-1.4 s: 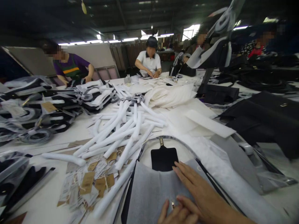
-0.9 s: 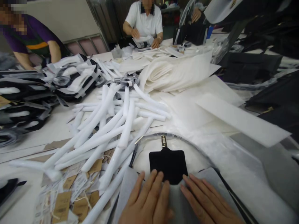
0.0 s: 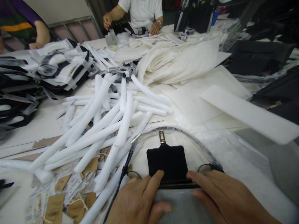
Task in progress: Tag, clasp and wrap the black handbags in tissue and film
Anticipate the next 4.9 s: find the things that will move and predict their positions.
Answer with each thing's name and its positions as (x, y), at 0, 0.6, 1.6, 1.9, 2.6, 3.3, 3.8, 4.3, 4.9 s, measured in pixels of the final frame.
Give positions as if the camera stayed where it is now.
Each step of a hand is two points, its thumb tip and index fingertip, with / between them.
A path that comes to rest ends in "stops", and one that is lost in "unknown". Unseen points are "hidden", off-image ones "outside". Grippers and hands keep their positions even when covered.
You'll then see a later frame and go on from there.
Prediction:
black handbag with gold clasp: (172, 202) (172, 202) (172, 202) (172, 202) (172, 202) (172, 202) (172, 202) (172, 202) (176, 213)
translucent tissue sheet: (178, 207) (176, 218) outside outside outside outside outside outside outside
left hand: (172, 209)/(162, 174) (169, 215)/(170, 203) outside outside outside (160, 223)/(153, 200) (156, 204)/(157, 191) outside/(175, 220) outside
right hand: (199, 192)/(188, 176) outside/(179, 202) outside outside outside/(193, 219) (188, 199)/(183, 192) (185, 192)/(177, 187) outside/(177, 206) (169, 170)/(164, 149)

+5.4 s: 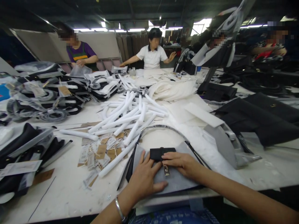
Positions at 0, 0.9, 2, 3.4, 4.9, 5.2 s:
translucent tissue sheet: (168, 174) (168, 174) (168, 174) (166, 174) (162, 170) (162, 170)
white rectangular foam pad: (204, 114) (204, 114) (204, 114) (204, 114) (204, 114) (196, 112)
left hand: (168, 185)/(166, 162) (166, 188)/(168, 179) (170, 188)/(170, 176) (160, 188)/(169, 177) unknown
right hand: (173, 164)/(162, 164) (171, 171)/(162, 169) (174, 177)/(168, 161) outside/(204, 219) (198, 132)/(197, 123) (212, 118)/(204, 111)

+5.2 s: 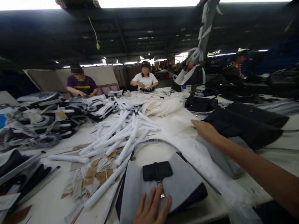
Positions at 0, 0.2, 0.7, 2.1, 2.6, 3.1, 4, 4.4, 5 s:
white rectangular foam pad: (183, 123) (158, 154) (153, 193) (160, 192) (160, 191) (162, 192) (161, 191) (160, 193) (162, 191)
left hand: (161, 207)/(170, 197) (162, 210)/(170, 197) (159, 211)/(167, 202) (154, 204)/(170, 193) (152, 206)/(170, 193) (153, 206)/(172, 193) (172, 206)/(177, 187) (177, 208)/(177, 189) (178, 203)/(177, 189)
right hand: (197, 126)/(189, 121) (182, 155)/(165, 149) (180, 194)/(162, 188) (207, 222)/(199, 212) outside/(200, 216) outside (199, 199)/(187, 189) (187, 190)/(183, 185) (168, 149)/(169, 145)

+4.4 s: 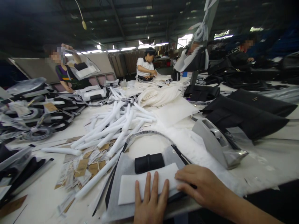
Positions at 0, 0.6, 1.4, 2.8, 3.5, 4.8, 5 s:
left hand: (166, 198)/(167, 181) (168, 194)/(167, 180) (168, 195)/(167, 181) (159, 197)/(167, 181) (166, 200)/(171, 183) (175, 197)/(178, 179) (172, 195)/(178, 180)
right hand: (176, 183)/(173, 177) (162, 141)/(164, 136) (157, 140)/(158, 140) (184, 201)/(170, 194) (187, 198)/(177, 186) (185, 194)/(177, 184) (186, 195)/(177, 185)

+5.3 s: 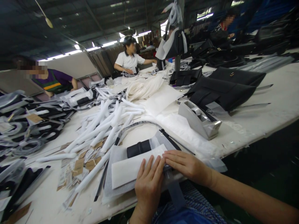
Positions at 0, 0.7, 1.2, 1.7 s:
clear plastic film strip: (176, 193) (180, 208) (174, 199) (159, 157)
right hand: (174, 167)/(164, 161) (181, 204)/(171, 200) (188, 223)/(175, 217) (164, 150)/(154, 152)

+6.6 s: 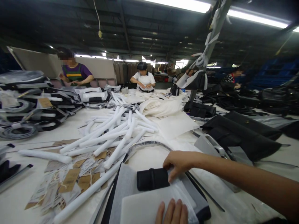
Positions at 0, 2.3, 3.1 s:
white rectangular foam pad: hidden (154, 212) (156, 217)
clear plastic film strip: (185, 190) (190, 205) (191, 211)
piece of clear tape: hidden (271, 209) (178, 197)
right hand: (169, 177)/(165, 170) (272, 204)/(265, 199) (179, 201)/(179, 193)

